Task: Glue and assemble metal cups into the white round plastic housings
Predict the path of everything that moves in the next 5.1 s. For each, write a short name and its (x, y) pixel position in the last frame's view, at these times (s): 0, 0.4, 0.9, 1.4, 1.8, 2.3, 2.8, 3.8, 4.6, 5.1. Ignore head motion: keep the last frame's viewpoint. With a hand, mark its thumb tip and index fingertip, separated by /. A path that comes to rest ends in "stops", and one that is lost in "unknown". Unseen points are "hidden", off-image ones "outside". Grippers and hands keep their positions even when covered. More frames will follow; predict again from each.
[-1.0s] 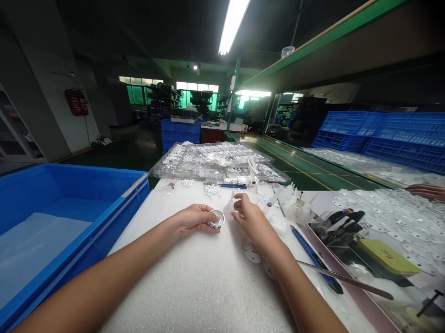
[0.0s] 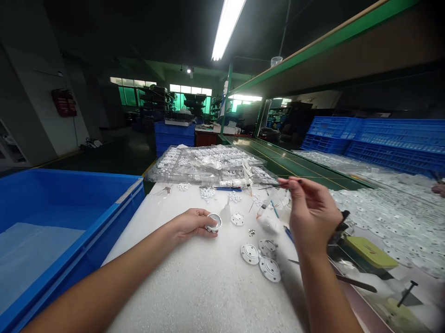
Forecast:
white round housing with metal cup: (213, 223) (213, 223) (213, 225) (214, 226) (213, 225) (216, 232) (212, 208) (211, 209) (217, 244) (217, 244)
thin metal pick: (261, 203) (223, 209) (222, 210) (308, 187) (298, 198) hidden hidden hidden hidden hidden
left hand: (221, 223)/(214, 221) (220, 224)/(214, 221) (221, 227)/(217, 223) (220, 228)/(215, 224) (220, 227)/(215, 224) (223, 233)/(218, 225) (218, 210)/(215, 206) (218, 214)/(215, 197) (192, 189)/(186, 178) (195, 188)/(191, 183)

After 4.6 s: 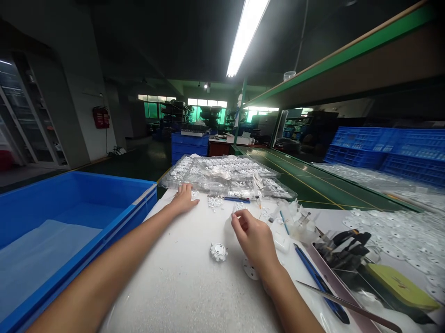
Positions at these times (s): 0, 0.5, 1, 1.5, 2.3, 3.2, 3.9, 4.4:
small white glue bottle: (232, 224) (232, 224) (232, 224) (232, 224) (228, 221) (273, 207) (285, 207) (284, 207)
left hand: (199, 196)/(194, 186) (203, 196)/(199, 191) (204, 196)/(200, 194) (201, 209)/(198, 209) (198, 206)/(196, 207) (231, 209)/(223, 198) (226, 210)/(221, 208) (223, 213)/(218, 202)
right hand: (234, 215)/(233, 219) (237, 215)/(236, 219) (236, 217)/(234, 222) (234, 217)/(233, 221) (228, 225)/(229, 227) (266, 204)/(266, 203) (274, 202)/(273, 200) (273, 202)/(273, 200)

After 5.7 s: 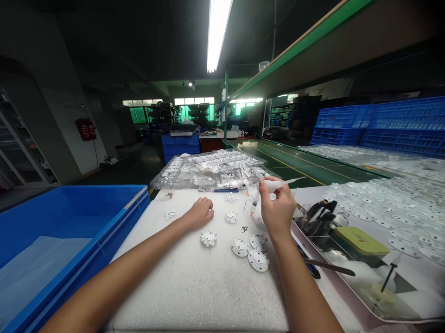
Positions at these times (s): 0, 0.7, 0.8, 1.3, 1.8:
small white glue bottle: (273, 186) (268, 186) (269, 186) (285, 186) (282, 186)
left hand: (213, 210)/(212, 211) (207, 208)/(206, 212) (208, 207)/(207, 211) (242, 201)/(238, 193) (242, 201)/(238, 196)
right hand: (262, 181)/(267, 179) (258, 183)/(261, 181) (259, 183)/(262, 181) (273, 180)/(278, 179) (270, 181)/(274, 179)

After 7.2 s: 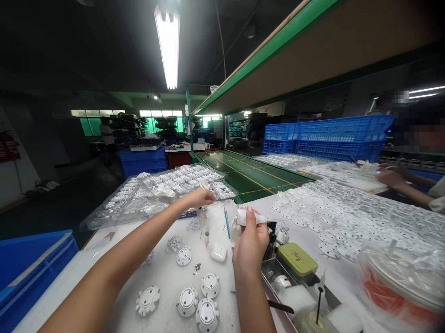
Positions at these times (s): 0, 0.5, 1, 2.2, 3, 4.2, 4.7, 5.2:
small white glue bottle: (250, 217) (249, 218) (247, 218) (246, 217) (246, 217) (244, 217) (242, 217) (176, 238)
small white plastic piece: hidden hidden hidden hidden hidden hidden (164, 221) (128, 234)
left hand: (214, 206)/(214, 204) (228, 210)/(227, 207) (226, 200)/(224, 197) (194, 212)/(193, 217) (189, 217)/(186, 220) (181, 220)/(178, 223) (164, 227)/(165, 226) (129, 236)/(131, 234)
right hand: (250, 208)/(249, 208) (249, 209)/(247, 208) (246, 209)/(244, 208) (247, 208)/(245, 208) (245, 208)/(244, 208) (242, 208)/(244, 208) (239, 207)/(241, 208) (165, 240)/(167, 239)

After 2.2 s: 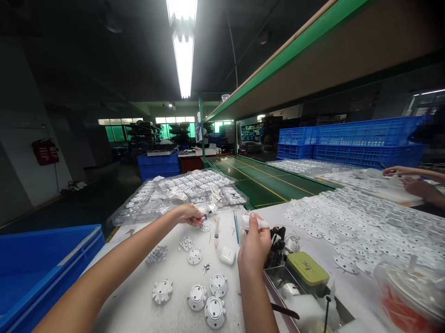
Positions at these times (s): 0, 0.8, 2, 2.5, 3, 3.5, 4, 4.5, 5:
small white glue bottle: (254, 222) (254, 222) (252, 223) (250, 222) (188, 237) (163, 249) (168, 243) (168, 251) (170, 247)
small white plastic piece: hidden hidden hidden (177, 222) (147, 231) (143, 230) (150, 238) (152, 243) (151, 227)
left hand: (205, 216)/(203, 220) (200, 220)/(197, 223) (192, 222)/(190, 225) (177, 227)/(178, 226) (148, 233)/(149, 231) (145, 232)/(148, 231) (148, 240)/(158, 235) (150, 242)/(159, 238) (150, 225)/(155, 224)
right hand: (254, 214)/(253, 214) (252, 214)/(253, 213) (250, 213)/(252, 213) (247, 213)/(249, 214) (179, 238)/(181, 237) (163, 256)/(161, 255) (159, 236)/(163, 237) (160, 239)/(163, 240) (162, 253)/(165, 254)

